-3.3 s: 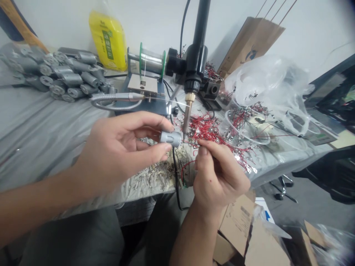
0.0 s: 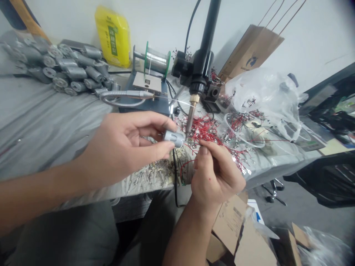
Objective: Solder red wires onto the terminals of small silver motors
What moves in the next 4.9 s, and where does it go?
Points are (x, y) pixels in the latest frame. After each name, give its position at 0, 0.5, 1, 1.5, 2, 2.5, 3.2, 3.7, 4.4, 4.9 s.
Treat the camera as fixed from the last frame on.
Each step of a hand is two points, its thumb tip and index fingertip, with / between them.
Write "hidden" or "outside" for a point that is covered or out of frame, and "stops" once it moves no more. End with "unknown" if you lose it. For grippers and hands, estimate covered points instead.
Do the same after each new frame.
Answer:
left hand: (204, 133)/(194, 116) (173, 142)/(175, 131) (174, 143)/(177, 131) (174, 144)/(177, 131) (175, 142)/(177, 131) (175, 143)/(177, 132) (174, 145)/(177, 131) (175, 145)/(175, 131) (174, 141)/(175, 128) (174, 138)/(176, 129)

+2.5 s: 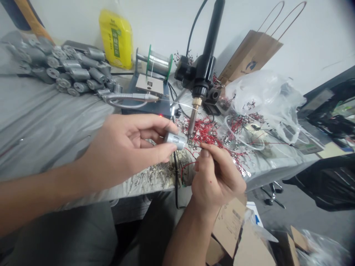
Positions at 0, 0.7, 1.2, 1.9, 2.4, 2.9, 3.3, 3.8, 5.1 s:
left hand: (177, 145)/(179, 134) (176, 146)/(179, 133) (177, 146)/(177, 133) (176, 142)/(177, 130) (176, 140)/(179, 131) (190, 136)/(185, 119) (176, 143)/(179, 130) stops

